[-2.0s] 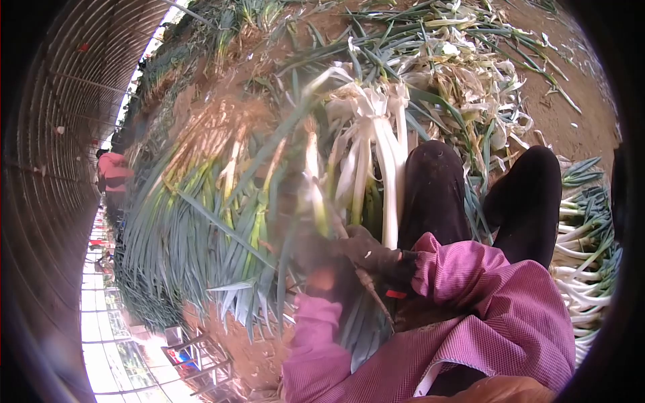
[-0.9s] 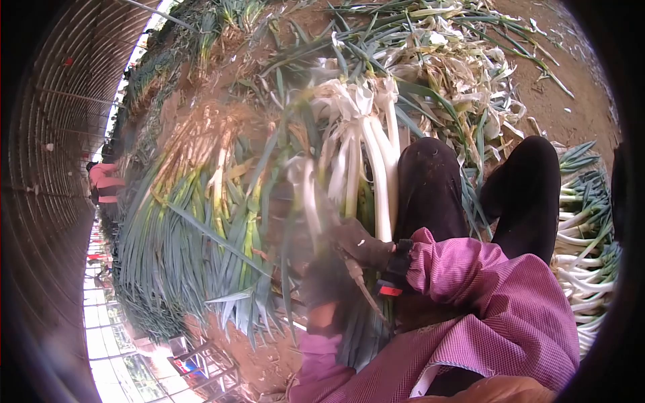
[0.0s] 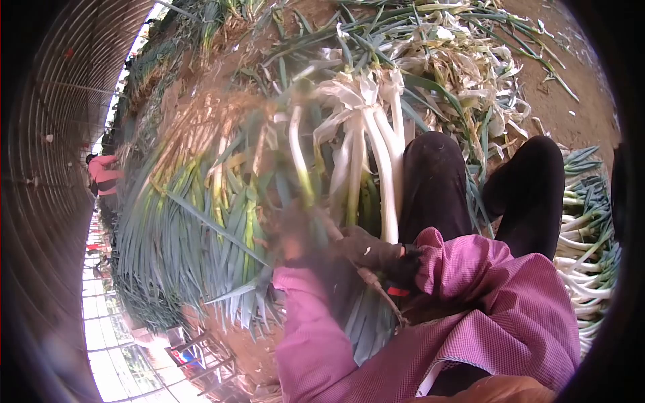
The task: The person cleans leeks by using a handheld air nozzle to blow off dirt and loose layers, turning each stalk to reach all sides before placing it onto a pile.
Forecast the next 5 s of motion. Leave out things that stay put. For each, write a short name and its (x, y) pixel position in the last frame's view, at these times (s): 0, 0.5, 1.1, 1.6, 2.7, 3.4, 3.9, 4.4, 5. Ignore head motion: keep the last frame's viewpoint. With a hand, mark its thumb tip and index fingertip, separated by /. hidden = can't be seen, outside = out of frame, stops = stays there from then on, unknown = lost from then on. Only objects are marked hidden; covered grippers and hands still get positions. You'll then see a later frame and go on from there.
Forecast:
handheld air nozzle: (338, 237) (341, 241) (341, 235) (339, 228) (347, 224) (323, 224) (328, 238) (336, 234) (334, 241)
slightly curved leek: (306, 189) (286, 183) (310, 205) (316, 232) (319, 253) (342, 217) stops
slender leek: (252, 193) (252, 193) (252, 193) (252, 193) (252, 193) (243, 201) (295, 186) (304, 170) (303, 177)
left hand: (308, 208)/(302, 199) (297, 214)/(292, 204) (317, 221)/(309, 211) (340, 265)/(328, 249) (345, 282)/(324, 268) (262, 214)/(245, 216) (309, 209)/(295, 205) (306, 198)/(298, 194) (299, 207)/(297, 207)
right hand: (334, 254)/(329, 249) (335, 258)/(332, 257) (329, 247)/(330, 239) (332, 247)/(329, 242) (328, 223)/(333, 228) (313, 242)/(306, 239) (321, 258)/(318, 256) (327, 251)/(323, 248) (323, 257)/(322, 244)

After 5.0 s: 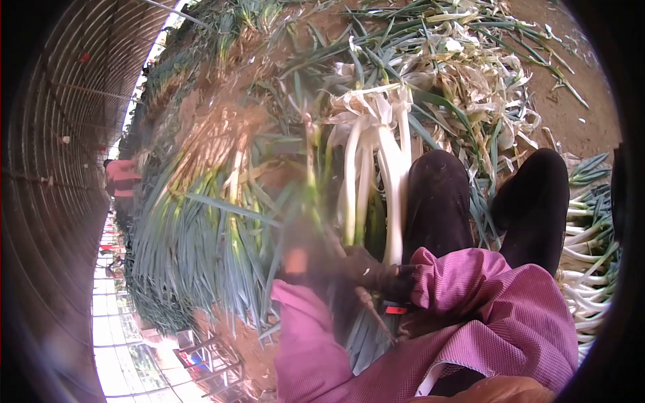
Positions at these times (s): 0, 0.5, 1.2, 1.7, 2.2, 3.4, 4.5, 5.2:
handheld air nozzle: (341, 254) (342, 252) (342, 251) (343, 249) (347, 245) (337, 235) (345, 237) (357, 221)
slender leek: (312, 193) (312, 190) (312, 207) (318, 231) (331, 254) (333, 271) (334, 281) (344, 250)
left hand: (310, 220)/(308, 220) (321, 225)/(321, 226) (320, 226)/(312, 229) (332, 267)/(321, 264) (332, 279)/(328, 273) (328, 296)/(333, 293) (330, 300)/(340, 300) (368, 285)/(366, 277)
right hand: (329, 269)/(329, 257) (330, 266)/(331, 257) (326, 269)/(331, 243) (331, 271)/(327, 265) (337, 259)/(334, 255) (333, 255)/(324, 250) (333, 252)/(329, 252) (344, 236)/(352, 244)

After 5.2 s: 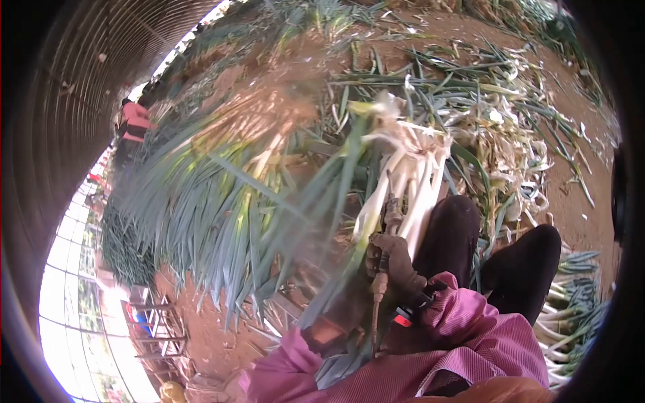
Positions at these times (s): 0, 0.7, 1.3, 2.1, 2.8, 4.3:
handheld air nozzle: (390, 230) (355, 233) (338, 266) (359, 251) (370, 253) (391, 240)
slender leek: (356, 257) (352, 240) (352, 240) (352, 240) (352, 240) hidden
long thick leek: hidden (251, 192) (297, 232) (303, 303) (327, 339) hidden
left hand: (369, 295)/(368, 288) (263, 206)/(242, 200) (306, 250)/(295, 245) (315, 316)/(304, 301) (332, 345)/(324, 331) (428, 116)/(428, 110)
right hand: (373, 240)/(378, 248) (345, 245)/(348, 249) (338, 290)/(327, 282) (346, 265)/(346, 265) (359, 267)/(356, 272) (380, 248)/(376, 237)

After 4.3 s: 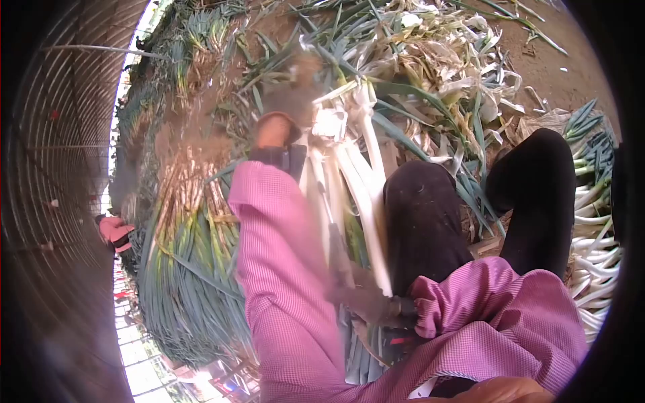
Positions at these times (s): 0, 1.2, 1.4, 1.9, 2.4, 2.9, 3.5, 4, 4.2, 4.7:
handheld air nozzle: (343, 270) (334, 286) (338, 273) (340, 250) (329, 230) (327, 236) (333, 250) (328, 245) (325, 239) (325, 238)
long thick leek: hidden (297, 227) (303, 227) (326, 286) (334, 300) (322, 302) (318, 311) (324, 302) (325, 303) (340, 338)
left hand: (311, 92)/(309, 84) (305, 242)/(291, 236) (311, 248)/(295, 239) (355, 304)/(349, 298) (357, 302)/(344, 290) (336, 315)/(322, 308) (329, 317)/(316, 313) (336, 311)/(323, 304) (344, 312)/(327, 309) (353, 338)/(340, 330)
right hand: (328, 293)/(327, 272) (324, 305)/(319, 295) (324, 297)/(318, 285) (325, 276)/(324, 268) (323, 254)/(310, 252) (320, 258)/(314, 256) (316, 270)/(317, 260) (324, 271)/(312, 266) (323, 262)/(309, 261) (322, 260)/(311, 258)

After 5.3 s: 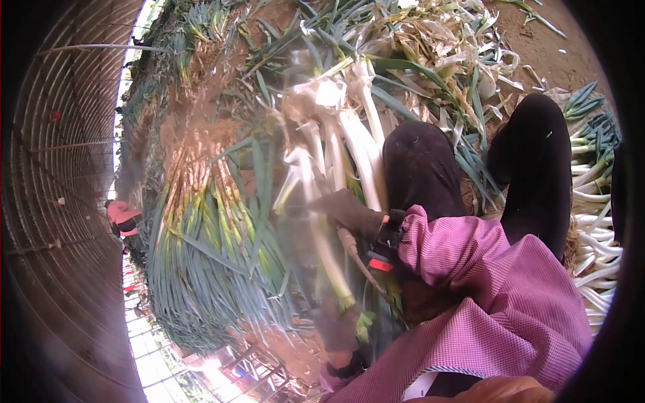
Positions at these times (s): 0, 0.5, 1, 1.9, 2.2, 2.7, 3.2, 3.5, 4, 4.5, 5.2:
handheld air nozzle: (331, 201) (339, 217) (328, 215) (324, 257) (322, 263) (328, 261) (329, 269) (323, 251) (298, 213) (293, 203) (293, 173)
long thick leek: (345, 297) (321, 242) (348, 219) stops
leek with loose skin: hidden hidden (244, 220) (291, 222) (290, 220) (289, 213) (291, 212) (294, 215) (293, 210) (292, 208) (298, 207)
left hand: (355, 305)/(342, 301) (352, 269)/(342, 256) (253, 225)/(226, 230) (304, 248)/(285, 243) (303, 247)/(294, 245) (295, 230)/(287, 231) (301, 239)/(289, 234) (313, 239)/(301, 230) (303, 234)/(287, 225) (302, 232)/(291, 224) (307, 236)/(295, 240)
right hand: (319, 212)/(308, 206) (330, 239)/(335, 242) (324, 242)/(327, 238) (318, 272)/(331, 281) (315, 276)/(330, 287) (322, 283)/(321, 275) (322, 291)/(325, 283) (323, 274)/(312, 267) (298, 230)/(290, 228) (283, 214)/(292, 213) (292, 183)/(282, 180)

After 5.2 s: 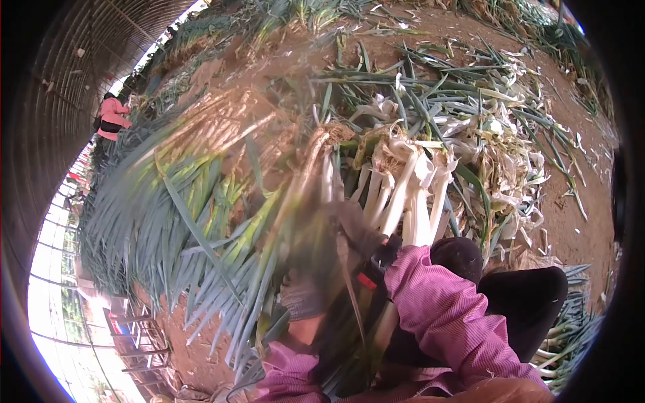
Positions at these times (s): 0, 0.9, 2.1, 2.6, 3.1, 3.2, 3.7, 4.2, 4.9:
handheld air nozzle: (338, 210) (361, 313) (405, 282) (356, 273) (325, 290) (325, 294) (327, 293) (338, 294) (332, 302)
leek with loose skin: (317, 242) (316, 275) (337, 297) (319, 328) (345, 282) stops
brown-skinned leek: (285, 217) (285, 217) (285, 217) (285, 217) (289, 228) (289, 229) (292, 226) (292, 235) (309, 216)
left hand: (315, 277)/(301, 273) (319, 311)/(301, 302) (384, 328)/(379, 321) (375, 360)/(365, 337) (284, 253)/(274, 251) (287, 252)/(276, 247) (298, 261)/(285, 258) (302, 284)/(289, 277) (318, 243)/(303, 231)
right hand: (331, 218)/(322, 207) (347, 328)/(342, 325) (388, 289)/(387, 303) (343, 278)/(347, 280) (314, 316)/(305, 309) (317, 326)/(306, 319) (316, 319)/(309, 318) (328, 328)/(316, 320) (327, 323)/(319, 315)

